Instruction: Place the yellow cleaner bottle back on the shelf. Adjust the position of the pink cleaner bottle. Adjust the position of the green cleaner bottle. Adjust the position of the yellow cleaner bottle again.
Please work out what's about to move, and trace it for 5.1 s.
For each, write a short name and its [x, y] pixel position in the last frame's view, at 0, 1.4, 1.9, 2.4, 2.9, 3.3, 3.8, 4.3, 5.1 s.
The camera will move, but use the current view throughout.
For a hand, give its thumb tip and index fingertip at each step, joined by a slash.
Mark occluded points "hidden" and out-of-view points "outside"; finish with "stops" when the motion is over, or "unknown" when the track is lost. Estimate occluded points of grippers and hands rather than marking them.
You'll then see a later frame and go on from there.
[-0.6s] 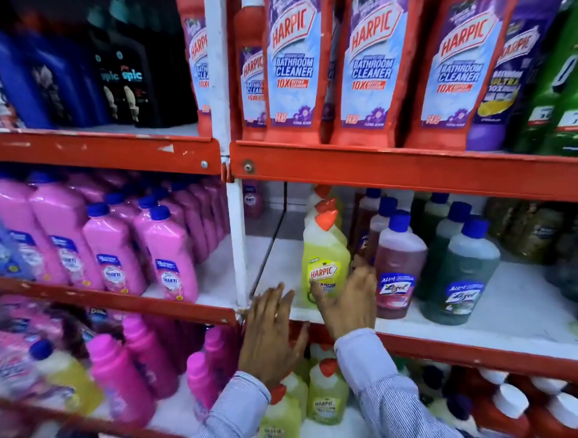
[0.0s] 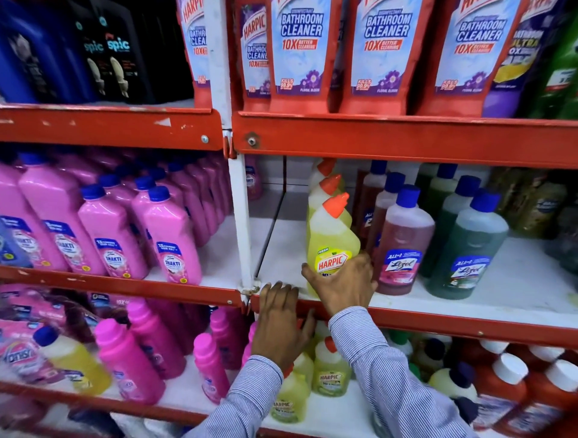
pink Lizol bottle with blue cap: [403, 244] [407, 254] [411, 259] [411, 259] [411, 259] [411, 259] [411, 259] [411, 259] [404, 258]
green Lizol bottle with blue cap: [470, 249] [470, 249] [479, 249] [473, 252] [486, 263] stops
left hand: [309, 314]/[295, 295] [313, 311]/[300, 298] [318, 309]/[303, 296] [314, 314]/[299, 300] [314, 313]/[299, 300] [315, 302]/[306, 282] [324, 297]/[316, 279] [341, 289]/[326, 285] [397, 298]/[380, 283]
right hand: [304, 265]/[353, 261] [373, 278]/[422, 277] [458, 282]/[494, 283] [438, 277]/[485, 278] [452, 287]/[515, 283] [364, 302]/[367, 279] [344, 305]/[345, 274] [413, 307]/[420, 301] [412, 310]/[415, 269]

